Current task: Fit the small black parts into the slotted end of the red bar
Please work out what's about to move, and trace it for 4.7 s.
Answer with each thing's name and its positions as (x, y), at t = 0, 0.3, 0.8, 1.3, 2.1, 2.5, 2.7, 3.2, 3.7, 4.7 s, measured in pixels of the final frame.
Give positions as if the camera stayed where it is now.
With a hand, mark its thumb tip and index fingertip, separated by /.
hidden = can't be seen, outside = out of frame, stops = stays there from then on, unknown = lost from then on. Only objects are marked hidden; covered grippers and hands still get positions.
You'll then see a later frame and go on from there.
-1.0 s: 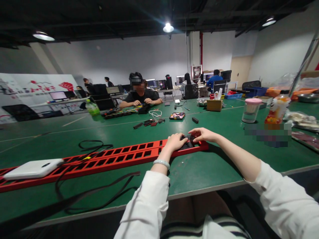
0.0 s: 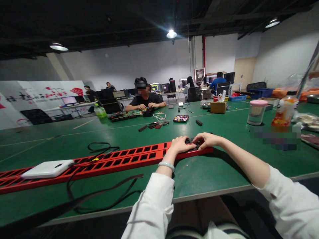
small black plastic part: hidden hidden hidden hidden hidden (213, 131) (207, 132) (202, 143) stops
right hand: (200, 151)/(193, 143) (199, 151)/(194, 144) (199, 151)/(196, 145) (199, 149)/(197, 149) (213, 138)/(210, 137) (211, 135)/(210, 131) (207, 136)/(205, 131) (205, 150)/(199, 143) (203, 149)/(198, 143) (202, 150)/(197, 145)

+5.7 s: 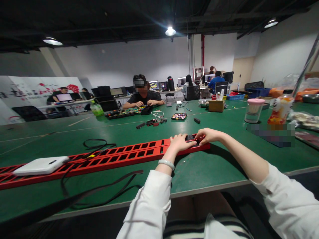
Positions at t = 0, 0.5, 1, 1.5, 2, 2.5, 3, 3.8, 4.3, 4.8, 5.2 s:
left hand: (196, 143)/(188, 136) (195, 141)/(188, 136) (180, 132)/(180, 135) (176, 132)/(180, 135) (176, 132)/(179, 135) (175, 132)/(179, 136) (178, 132)/(178, 135) (179, 133)/(179, 135) (177, 132)/(178, 135) stops
right hand: (201, 146)/(195, 141) (198, 141)/(196, 139) (182, 140)/(189, 138) (182, 141)/(184, 139) (184, 137)/(184, 137) (185, 131)/(189, 131) (179, 131)/(186, 128) (181, 132)/(185, 130) (178, 147)/(189, 137) (178, 150)/(191, 137) (180, 144)/(188, 138)

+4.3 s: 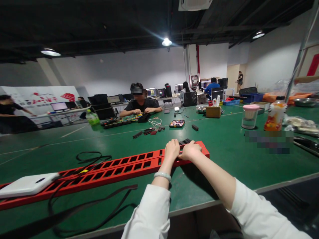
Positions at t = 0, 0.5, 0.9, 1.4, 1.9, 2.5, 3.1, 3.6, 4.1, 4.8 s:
bunch of small black parts: (185, 154) (185, 154) (185, 154) (193, 135) (197, 137) (201, 138) stops
left hand: (176, 141)/(177, 144) (176, 142)/(177, 145) (175, 141)/(177, 145) (176, 142)/(177, 145) (176, 142)/(177, 146) (173, 141)/(177, 145) (177, 144)/(178, 146) (178, 144)/(179, 146) (177, 144)/(179, 146) (174, 141)/(173, 136)
right hand: (178, 158)/(189, 146) (178, 160)/(191, 146) (180, 154)/(188, 147) (187, 137)/(195, 132) (192, 139)/(195, 136) (182, 145)/(178, 145) (182, 146)/(178, 146) (182, 145)/(177, 146) (180, 146)/(177, 148) (177, 143)/(175, 141)

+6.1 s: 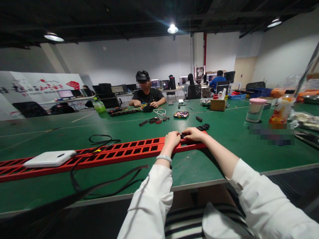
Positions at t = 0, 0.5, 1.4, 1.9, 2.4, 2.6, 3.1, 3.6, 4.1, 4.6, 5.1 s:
right hand: (185, 138)/(180, 135) (185, 138)/(180, 135) (184, 136)/(181, 137) (184, 137)/(182, 137) (188, 133)/(187, 134) (186, 133)/(185, 134) (184, 133)/(186, 135) (183, 133)/(186, 135) (180, 135)/(185, 135) (181, 132)/(185, 136) (182, 131)/(186, 135)

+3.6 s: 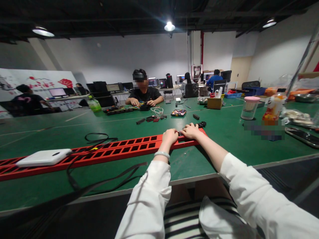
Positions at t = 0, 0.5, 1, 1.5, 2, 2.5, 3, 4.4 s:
small black plastic part: hidden hidden hidden hidden hidden (185, 124) (183, 129) (182, 131)
right hand: (180, 131)/(183, 133) (178, 132)/(183, 133) (178, 130)/(183, 133) (179, 128)/(184, 133) (181, 129)/(182, 131) (184, 126)/(185, 124) (183, 133)/(182, 126) (183, 134)/(181, 131)

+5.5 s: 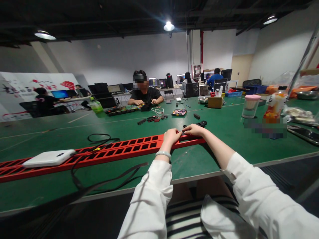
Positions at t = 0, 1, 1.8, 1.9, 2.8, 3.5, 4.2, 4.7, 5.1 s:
left hand: (182, 132)/(179, 133) (182, 133)/(179, 134) (182, 133)/(182, 130) (183, 133)/(184, 130) stops

